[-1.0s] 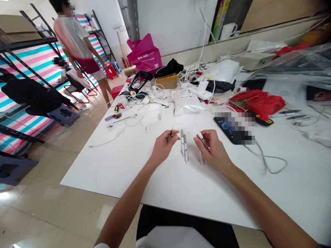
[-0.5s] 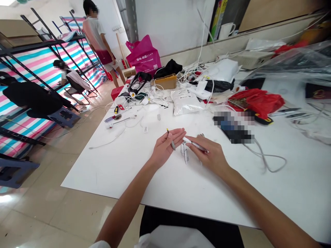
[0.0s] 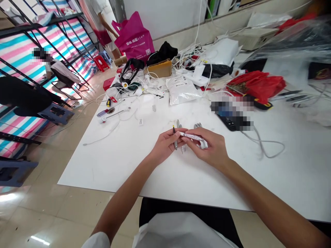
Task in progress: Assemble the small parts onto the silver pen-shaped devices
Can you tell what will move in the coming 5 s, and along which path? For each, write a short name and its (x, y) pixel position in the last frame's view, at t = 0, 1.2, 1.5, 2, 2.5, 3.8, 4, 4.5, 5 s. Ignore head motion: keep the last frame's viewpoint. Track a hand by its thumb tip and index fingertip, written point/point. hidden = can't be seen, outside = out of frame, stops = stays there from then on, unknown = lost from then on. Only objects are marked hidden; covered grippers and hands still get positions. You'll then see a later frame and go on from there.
silver-white pen barrel: (192, 137) (190, 134) (216, 124) (193, 134) (193, 135) (191, 135) (191, 137) (195, 135) (189, 143)
gray pen grip with refill: (175, 141) (174, 140) (168, 136) (173, 139) (172, 141) (173, 140) (173, 141) (169, 138) (176, 142)
left hand: (181, 133)/(189, 129) (179, 131)/(185, 133) (171, 126)/(176, 127) (179, 130)/(184, 133) (179, 130)/(185, 134) (179, 130)/(184, 135) (180, 131)/(186, 135) (172, 126)/(182, 128) (178, 130)/(189, 130)
right hand: (186, 138)/(185, 134) (192, 134)/(188, 132) (200, 125)/(199, 125) (189, 134)/(188, 133) (189, 134)/(187, 133) (188, 136)/(183, 135) (186, 137)/(182, 136) (188, 136)/(188, 134) (188, 140)/(181, 138)

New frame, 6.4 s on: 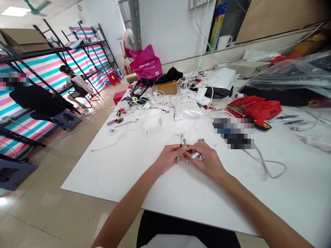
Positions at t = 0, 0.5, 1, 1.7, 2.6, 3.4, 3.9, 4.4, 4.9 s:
silver-white pen barrel: (194, 154) (195, 149) (197, 152) (217, 131) (199, 151) (195, 157) (194, 156) (191, 157) (187, 155)
left hand: (187, 147)/(194, 146) (192, 150)/(194, 147) (161, 141)/(166, 135) (179, 142)/(182, 142) (182, 142)/(185, 145) (182, 142)/(186, 146) (184, 142)/(188, 147) (186, 143)/(188, 149) (187, 144)/(187, 151)
right hand: (187, 152)/(186, 151) (187, 152)/(190, 145) (189, 151)/(189, 150) (212, 131)/(213, 128) (192, 151)/(190, 147) (188, 156)/(186, 152) stops

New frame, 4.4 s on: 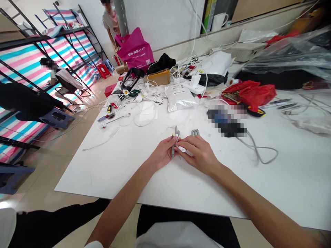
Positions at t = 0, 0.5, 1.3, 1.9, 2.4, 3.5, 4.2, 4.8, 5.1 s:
silver-white pen barrel: (184, 149) (180, 148) (180, 149) (180, 149) (184, 144) (180, 149) (181, 149) (192, 135) (187, 139)
gray pen grip with refill: (173, 149) (174, 151) (173, 151) (172, 150) (166, 143) (173, 148) (172, 148) (173, 150) (169, 146)
left hand: (178, 136)/(181, 142) (179, 137)/(180, 144) (178, 137)/(181, 143) (176, 136)/(180, 142) (169, 131)/(173, 135) (178, 136)/(181, 142) (176, 136)/(181, 142) (181, 139)/(184, 143) (179, 140)/(178, 140)
right hand: (179, 148)/(176, 147) (180, 147)/(177, 146) (179, 147)/(177, 146) (178, 148)/(175, 147) (183, 146)/(179, 142) (180, 150)/(176, 148) (178, 150)/(176, 148) (187, 137)/(187, 139) (182, 142)/(181, 142)

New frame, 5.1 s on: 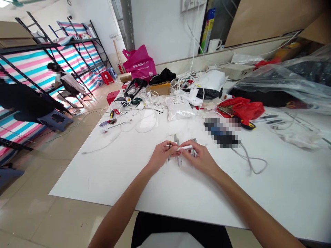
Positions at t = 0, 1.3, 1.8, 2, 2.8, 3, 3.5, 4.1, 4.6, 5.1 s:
silver-white pen barrel: (186, 147) (179, 149) (178, 145) (179, 139) (182, 139) stops
left hand: (179, 147)/(178, 147) (173, 151)/(179, 144) (174, 147)/(176, 144) (174, 140)/(176, 138) (176, 142)/(178, 139) (177, 143)/(179, 139) (173, 138)/(174, 136) stops
right hand: (181, 150)/(180, 149) (181, 151)/(177, 148) (183, 148)/(178, 144) (181, 141)/(179, 138) (183, 144)/(181, 139) (184, 143)/(181, 142) (189, 138)/(185, 134) (186, 138)/(186, 132) (186, 139)/(187, 133) (187, 139)/(186, 139)

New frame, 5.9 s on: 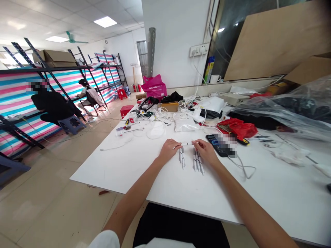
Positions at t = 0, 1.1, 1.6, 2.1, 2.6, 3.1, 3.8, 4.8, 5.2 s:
silver-white pen barrel: (189, 143) (218, 148) (218, 147) (208, 149) (204, 172) (200, 166) stops
silver pen with gray grip: (180, 154) (180, 154) (180, 154) (181, 152) (179, 147) (181, 142) (206, 137) (187, 148) (184, 145)
left hand: (183, 147)/(183, 146) (174, 139)/(176, 139) (174, 139)/(176, 139) (183, 150)/(182, 144) (180, 152)/(179, 144) (177, 138)/(179, 136) (173, 138)/(175, 139) (181, 141)/(180, 137) (180, 141)/(181, 137)
right hand: (192, 142)/(194, 147) (228, 136)/(227, 143) (228, 137)/(228, 143) (218, 151)/(214, 148) (203, 174)/(200, 164) (197, 155)/(198, 148) (203, 137)/(205, 138) (185, 147)/(185, 151) (187, 145)/(188, 152)

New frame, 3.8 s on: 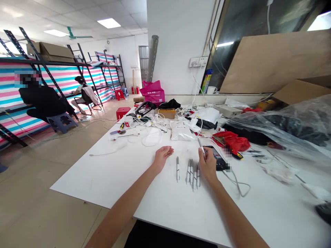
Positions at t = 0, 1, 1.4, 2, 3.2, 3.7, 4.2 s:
silver pen with gray grip: (202, 148) (182, 158) (179, 156) (181, 154) (184, 156) (188, 157) (186, 161)
left hand: (169, 147)/(171, 148) (177, 152)/(176, 147) (177, 152)/(177, 148) (178, 153)/(178, 150) (165, 145)/(166, 143) (174, 150)/(176, 150) (177, 151)/(183, 151)
right hand: (200, 149)/(201, 150) (180, 158)/(181, 162) (183, 157)/(183, 163) (183, 158)/(180, 154) (183, 157)/(182, 157) (181, 158)/(185, 155) (181, 159)/(179, 155)

